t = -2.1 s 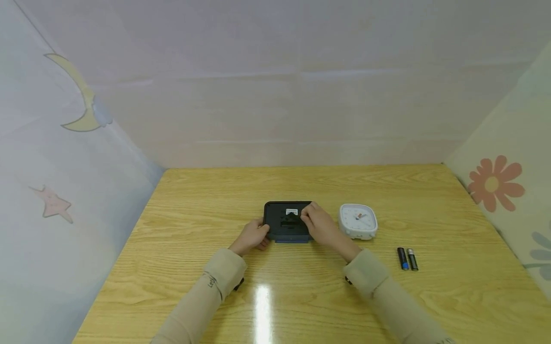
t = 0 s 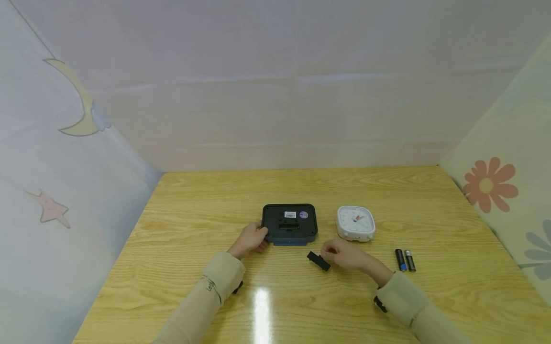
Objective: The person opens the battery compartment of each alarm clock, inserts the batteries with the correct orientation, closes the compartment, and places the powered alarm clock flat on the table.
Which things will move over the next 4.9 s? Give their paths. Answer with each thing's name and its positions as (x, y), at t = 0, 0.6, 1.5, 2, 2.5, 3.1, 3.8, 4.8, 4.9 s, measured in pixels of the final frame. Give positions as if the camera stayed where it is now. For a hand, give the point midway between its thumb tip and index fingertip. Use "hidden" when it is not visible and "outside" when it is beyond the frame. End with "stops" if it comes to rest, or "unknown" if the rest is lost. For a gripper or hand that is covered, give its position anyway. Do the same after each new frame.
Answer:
right hand: (330, 259) (330, 266) (330, 264) (332, 265) (345, 266) (364, 266) (387, 266) (403, 264) (403, 264)

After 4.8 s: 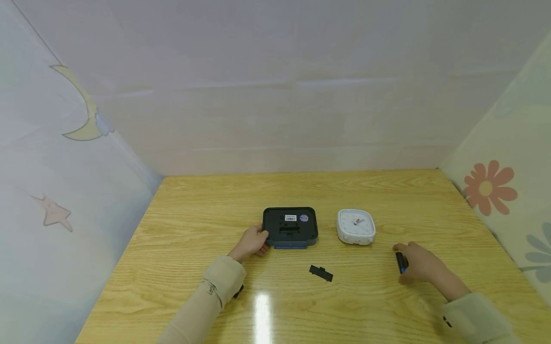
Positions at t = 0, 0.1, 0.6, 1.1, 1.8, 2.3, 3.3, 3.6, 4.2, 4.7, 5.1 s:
black and blue battery: (402, 263) (402, 263) (402, 262) (402, 261) (389, 250) (377, 243) (358, 239) (351, 237) (340, 237) (334, 239) (329, 239)
right hand: (404, 267) (404, 266) (406, 264) (406, 265) (393, 254) (380, 245) (361, 241) (355, 240) (343, 239) (338, 240) (333, 239)

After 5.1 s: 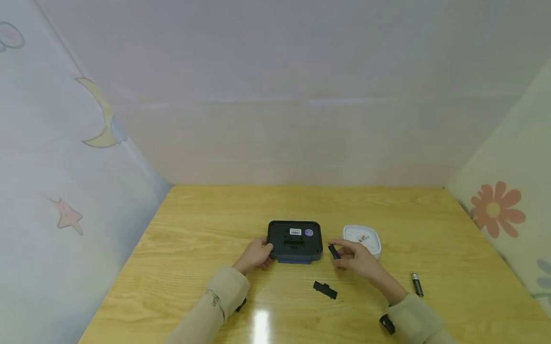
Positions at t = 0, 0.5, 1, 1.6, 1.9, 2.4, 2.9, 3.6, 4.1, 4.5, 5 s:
black and blue battery: (334, 252) (329, 248) (321, 246) (312, 244) (310, 243) (306, 243) (302, 243) (300, 243) (296, 244) stops
right hand: (337, 253) (334, 251) (326, 250) (318, 247) (314, 246) (312, 246) (312, 245) (310, 245) stops

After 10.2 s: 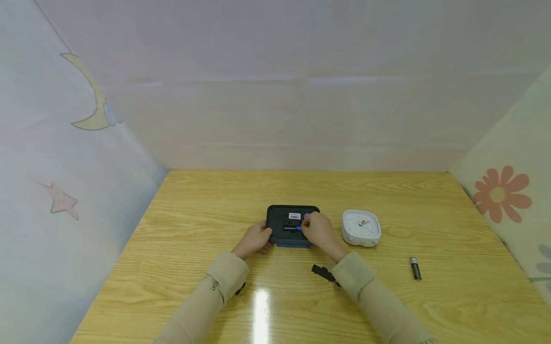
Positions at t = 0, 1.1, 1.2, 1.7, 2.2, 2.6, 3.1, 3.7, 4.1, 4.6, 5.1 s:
right hand: (308, 231) (308, 228) (309, 228) (310, 228) (308, 229) (307, 231) (307, 231) (308, 230) (311, 235) (319, 245) (326, 258)

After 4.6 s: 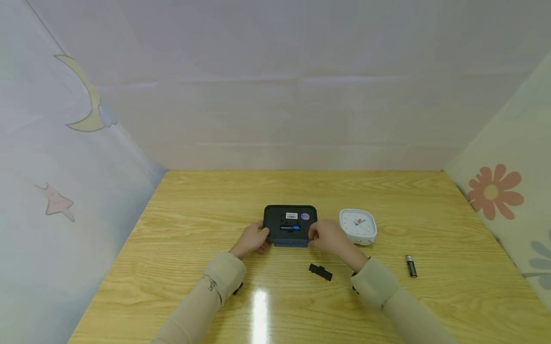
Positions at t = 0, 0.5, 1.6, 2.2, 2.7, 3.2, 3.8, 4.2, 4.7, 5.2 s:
black battery compartment cover: (320, 272) (320, 272) (320, 272) (319, 271) (318, 272) (318, 270) (315, 256) (312, 244) (304, 234) (298, 229)
right hand: (315, 244) (322, 256) (332, 277) (328, 275) (328, 275) (324, 271) (319, 259) (311, 249) (304, 240) (297, 234)

